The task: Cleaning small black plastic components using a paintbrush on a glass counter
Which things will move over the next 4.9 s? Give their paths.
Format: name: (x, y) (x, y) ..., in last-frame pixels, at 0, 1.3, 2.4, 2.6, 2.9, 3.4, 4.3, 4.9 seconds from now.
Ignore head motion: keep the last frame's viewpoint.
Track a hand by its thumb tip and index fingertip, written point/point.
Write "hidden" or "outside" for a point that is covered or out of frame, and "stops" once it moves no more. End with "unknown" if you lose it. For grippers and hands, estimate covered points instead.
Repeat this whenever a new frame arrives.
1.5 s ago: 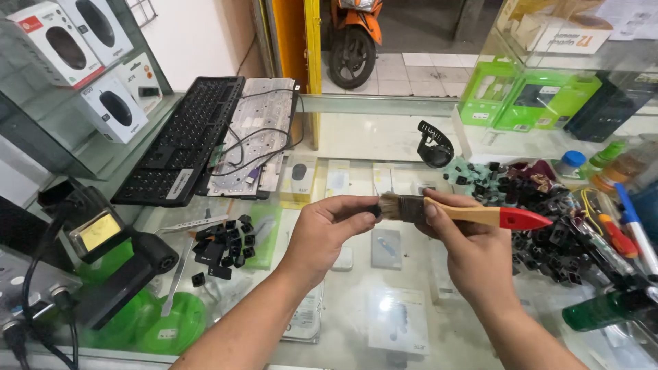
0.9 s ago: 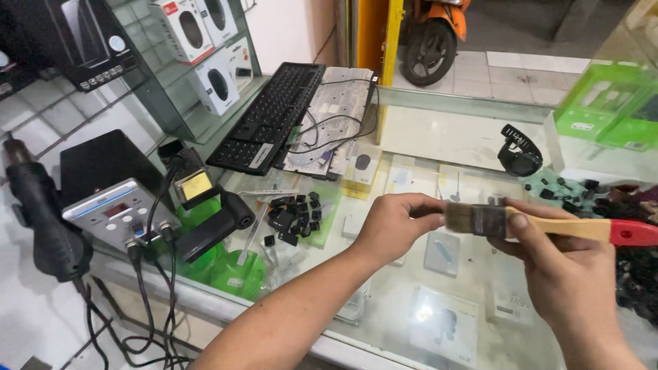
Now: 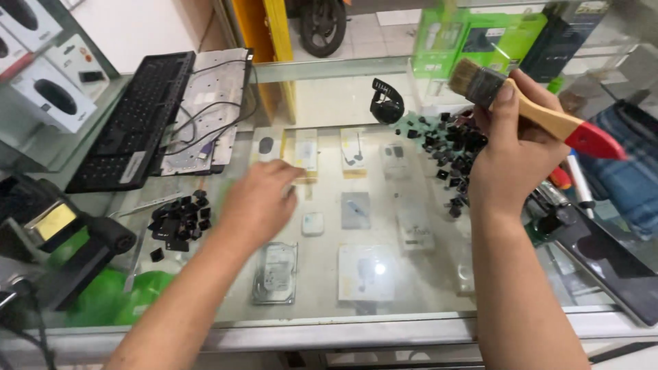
wooden paintbrush with red tip: (535, 111) (397, 148) (388, 156) (398, 150) (383, 167) (383, 189) (408, 150) (402, 152)
small black keycap: hidden (306, 162) (310, 175) (317, 173) (316, 174) (316, 173) (318, 172) (317, 177)
left hand: (292, 192)/(306, 177) (314, 174)/(303, 154) (317, 180)/(318, 160) (315, 182)/(318, 157) (314, 182)/(320, 162) (316, 178)/(321, 164) (312, 182)/(322, 163) (310, 181)/(319, 164)
right hand: (511, 88)/(513, 77) (370, 144)/(368, 133) (361, 149)/(360, 139) (364, 147)/(367, 136) (346, 168)/(347, 152) (343, 187)/(334, 169) (369, 151)/(368, 138) (369, 151)/(369, 137)

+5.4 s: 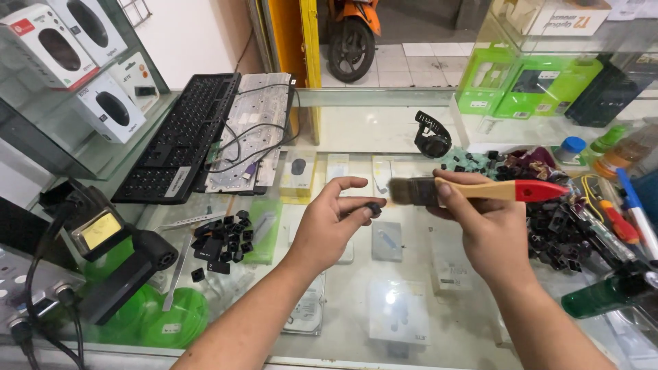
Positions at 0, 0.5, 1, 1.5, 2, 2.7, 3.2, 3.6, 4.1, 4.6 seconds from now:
wooden paintbrush with red tip: (476, 191) (465, 193) (482, 189) (471, 187) (466, 201) (469, 193) (464, 201) (453, 201) (457, 197) (460, 197)
left hand: (367, 214)/(365, 185) (371, 219)/(367, 188) (375, 219)/(381, 206) (369, 219)/(362, 191) (371, 218)/(377, 203) (370, 220)/(360, 175) (367, 218)/(362, 172) (369, 221)/(365, 179) (373, 209)/(372, 194) (371, 213)/(373, 198)
right hand: (442, 186)/(438, 174) (428, 194)/(428, 181) (443, 183)/(441, 170) (442, 184)/(438, 173) (429, 199)/(425, 183) (440, 190)/(433, 179) (434, 197)/(430, 182) (414, 201)/(415, 188) (429, 191)/(421, 181) (433, 191)/(425, 179)

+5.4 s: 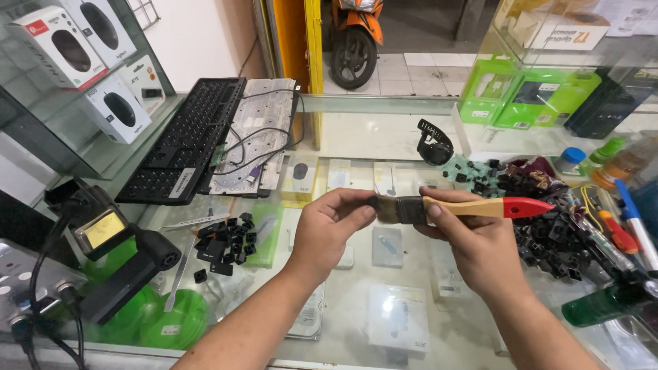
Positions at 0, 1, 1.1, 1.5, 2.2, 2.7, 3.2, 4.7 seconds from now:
wooden paintbrush with red tip: (463, 209) (466, 209) (475, 206) (470, 208) (469, 210) (510, 179) (626, 181) (449, 205)
small black keycap: (373, 203) (377, 208) (389, 217) (380, 210) (381, 213) hidden hidden hidden
left hand: (370, 211)/(370, 194) (377, 214)/(375, 199) (387, 224)/(385, 209) (381, 218)/(377, 204) (380, 219)/(379, 210) (209, 242)/(224, 231) (461, 244)/(479, 233) (376, 217)/(378, 205)
right hand: (431, 204)/(427, 190) (435, 207)/(431, 193) (443, 199)/(439, 185) (435, 203)/(430, 189) (434, 211)/(424, 198) (483, 166)/(485, 159) (604, 156)/(613, 141) (426, 200)/(421, 185)

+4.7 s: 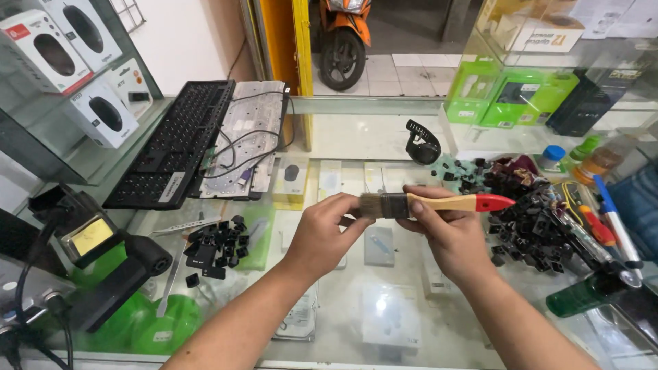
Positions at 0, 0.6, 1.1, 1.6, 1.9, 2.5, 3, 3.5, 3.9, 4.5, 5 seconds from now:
wooden paintbrush with red tip: (437, 205) (458, 214) (456, 216) (460, 211) (449, 204) (457, 200) (457, 195) (462, 202) (451, 201) stops
small black keycap: (360, 211) (362, 206) (367, 213) (362, 215) (366, 220) (366, 216) (371, 219) (365, 210) (367, 217) (365, 211) (363, 208)
left hand: (367, 218)/(369, 206) (359, 214)/(358, 199) (360, 216)/(365, 203) (357, 216)/(367, 203) (358, 222)/(353, 188) (361, 225)/(353, 186) (367, 229)/(358, 199) (360, 219)/(368, 196) (365, 228)/(357, 181) (365, 219)/(364, 201) (365, 217)/(363, 197)
right hand: (414, 200)/(410, 185) (428, 215)/(427, 194) (419, 215)/(416, 201) (426, 205)/(422, 190) (419, 202)/(414, 190) (430, 195)/(423, 184) (428, 194)/(424, 184) (435, 198)/(429, 183) (425, 199)/(419, 186) (419, 195)/(413, 184) (426, 199)/(417, 186)

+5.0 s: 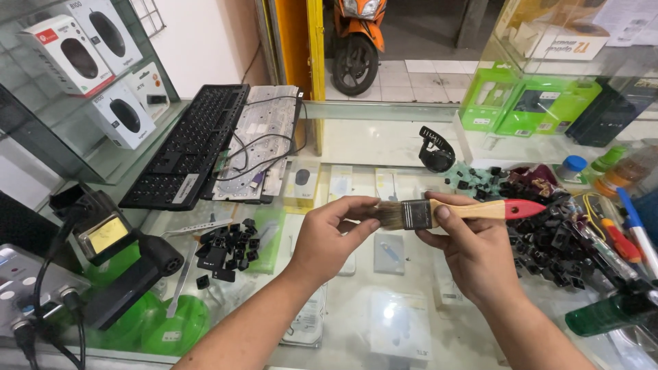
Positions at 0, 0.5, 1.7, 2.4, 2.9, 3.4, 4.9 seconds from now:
wooden paintbrush with red tip: (461, 212) (469, 216) (621, 188) outside outside (644, 191) (464, 211)
small black keycap: (374, 214) (381, 225) hidden hidden hidden hidden hidden
small black keycap: hidden hidden hidden hidden hidden (476, 200) (383, 210)
left hand: (377, 223)/(375, 203) (382, 229)/(385, 217) (229, 251)/(238, 232) (531, 256)/(520, 244) (531, 256)/(534, 254) (485, 214)/(490, 209) (387, 213)/(388, 197)
right hand: (440, 206)/(430, 193) (440, 212)/(432, 200) (601, 166)/(597, 155) (651, 168)/(655, 155) (653, 169)/(652, 158) (622, 167)/(620, 154) (442, 207)/(436, 191)

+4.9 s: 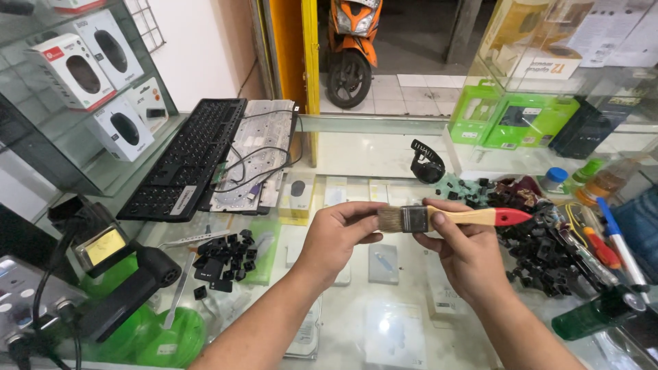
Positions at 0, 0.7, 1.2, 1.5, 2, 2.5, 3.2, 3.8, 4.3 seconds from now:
wooden paintbrush with red tip: (454, 218) (465, 219) (463, 218) (464, 216) (468, 218) (460, 221) (468, 225) (470, 227) (484, 229)
small black keycap: (378, 217) (387, 216) (390, 219) (394, 227) (391, 225) (376, 222) (383, 219) stops
left hand: (382, 220)/(383, 205) (386, 220)/(384, 209) (388, 226)/(390, 215) (389, 233)/(396, 217) (386, 230)/(384, 216) (376, 226)/(369, 212) (386, 228)/(384, 210) (387, 225)/(387, 217) (383, 216)/(389, 218)
right hand: (434, 214)/(428, 199) (433, 211)/(430, 200) (434, 213)/(426, 202) (434, 211)/(432, 200) (435, 213)/(431, 202) (432, 217)/(426, 204) (435, 218)/(432, 203) (437, 228)/(434, 210) (452, 225)/(447, 207)

